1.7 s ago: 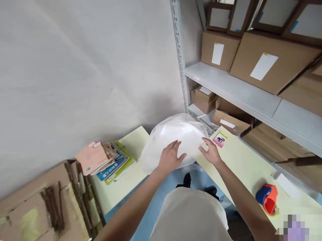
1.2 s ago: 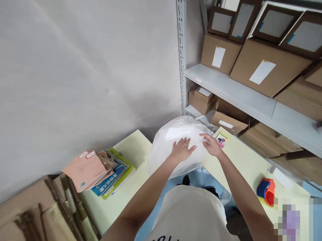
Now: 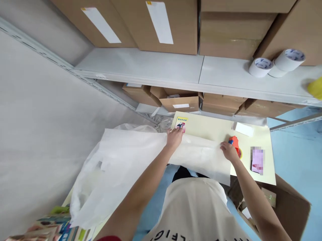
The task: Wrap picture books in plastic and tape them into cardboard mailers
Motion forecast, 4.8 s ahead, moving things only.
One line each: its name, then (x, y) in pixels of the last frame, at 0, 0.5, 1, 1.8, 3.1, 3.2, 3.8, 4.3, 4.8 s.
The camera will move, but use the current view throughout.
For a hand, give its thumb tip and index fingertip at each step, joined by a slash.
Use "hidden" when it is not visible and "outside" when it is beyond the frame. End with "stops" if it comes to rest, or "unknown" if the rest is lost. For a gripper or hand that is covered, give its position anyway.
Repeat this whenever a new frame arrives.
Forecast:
small yellow and pink picture book: (181, 124) (181, 124) (181, 124) (181, 124) (183, 125) (183, 127) (200, 141) (210, 152) (211, 153)
translucent white plastic wrapping sheet: (174, 150) (187, 146) (187, 148) (189, 147) (187, 144) (187, 144) (187, 144) (187, 144) (190, 146)
left hand: (181, 133)/(183, 133) (185, 134)/(187, 137) (193, 153)/(196, 146) unknown
right hand: (222, 147)/(219, 145) (213, 151)/(213, 140) (203, 159)/(205, 148) (207, 155)/(217, 146) (184, 130)/(185, 127) (187, 130)/(188, 127) (204, 146)/(206, 144) (215, 157)/(216, 155) (218, 161)/(220, 156)

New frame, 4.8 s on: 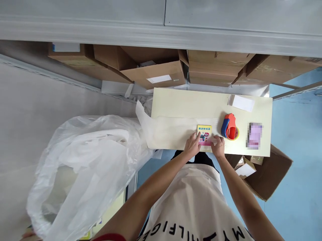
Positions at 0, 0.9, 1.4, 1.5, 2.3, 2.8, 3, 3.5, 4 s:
small yellow and pink picture book: (204, 135) (205, 134) (211, 133) (205, 134) (200, 132) (210, 135) (207, 134) (198, 133) hidden
translucent white plastic wrapping sheet: (177, 133) (178, 132) (180, 127) (177, 126) (171, 123) (180, 129) (178, 128) (177, 128) (185, 124)

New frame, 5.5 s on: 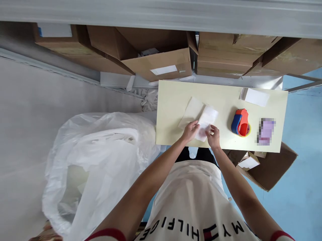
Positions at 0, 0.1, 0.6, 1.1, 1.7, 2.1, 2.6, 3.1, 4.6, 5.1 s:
translucent white plastic wrapping sheet: (201, 120) (202, 120) (212, 125) (194, 122) (174, 106) (163, 93) (166, 97) stops
left hand: (199, 125)/(199, 121) (198, 125)/(198, 122) (209, 135)/(209, 130) unknown
right hand: (206, 130)/(210, 126) (207, 131)/(211, 125) (212, 133)/(214, 130) (193, 131)/(198, 123) (184, 121)/(182, 114) (176, 113)/(172, 105) (183, 123)/(182, 115) (188, 148)/(187, 143) outside outside

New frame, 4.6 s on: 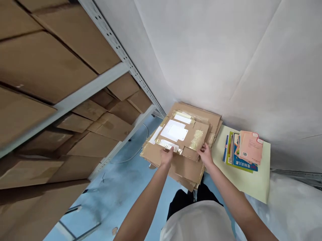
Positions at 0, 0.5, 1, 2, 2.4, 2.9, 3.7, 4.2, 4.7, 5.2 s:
small cardboard mailer box with white labels: (180, 134) (178, 133) (170, 146) outside hidden hidden hidden outside outside outside
right hand: (196, 150)/(202, 142) (196, 148)/(201, 144) (192, 158)/(197, 154) outside outside unknown

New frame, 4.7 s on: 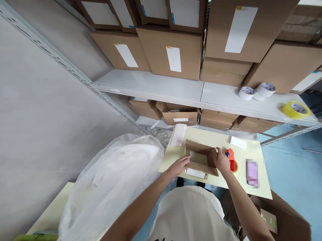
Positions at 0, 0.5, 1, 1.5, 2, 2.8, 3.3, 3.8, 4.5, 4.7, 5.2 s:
orange and blue tape dispenser: (230, 159) (230, 159) (230, 159) (230, 159) (230, 159) (230, 153) (210, 153) (213, 155) (218, 157) stops
left hand: (183, 166)/(188, 167) (189, 168)/(189, 153) (191, 167)/(192, 146) (182, 157)/(182, 150) (191, 160)/(193, 149) (197, 166)/(197, 152) (197, 164)/(198, 151) (202, 148)/(202, 151) (185, 150)/(186, 154) (188, 151)/(188, 151) (193, 155)/(191, 142)
right hand: (216, 157)/(214, 149) (213, 155)/(216, 150) (207, 164)/(207, 160) (211, 158)/(213, 146) (211, 159)/(210, 153) (234, 157)/(235, 151) (214, 147)/(213, 152) (217, 148)/(215, 154) (218, 154)/(220, 155) stops

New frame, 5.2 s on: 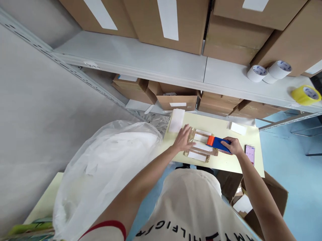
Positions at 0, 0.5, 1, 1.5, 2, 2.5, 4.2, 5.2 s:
small cardboard mailer box with white labels: (200, 146) (205, 142) (207, 142) (205, 142) (210, 143) (208, 146) (206, 143) (205, 140)
orange and blue tape dispenser: (219, 144) (233, 150) (227, 150) (241, 150) (232, 147) (228, 150) (234, 154) (234, 154)
left hand: (193, 142)/(191, 130) (197, 153)/(200, 133) (217, 158)/(220, 144) (215, 156)/(217, 150) (222, 157)/(219, 140) (185, 143)/(183, 139) (188, 138)/(188, 141) (194, 149)/(190, 136)
right hand: (221, 142)/(221, 143) (233, 147)/(233, 147) (230, 148)/(229, 148) (227, 148)/(229, 150) (237, 147)/(237, 144) (226, 157)/(228, 150) (222, 144)/(221, 144) (211, 151)/(220, 143)

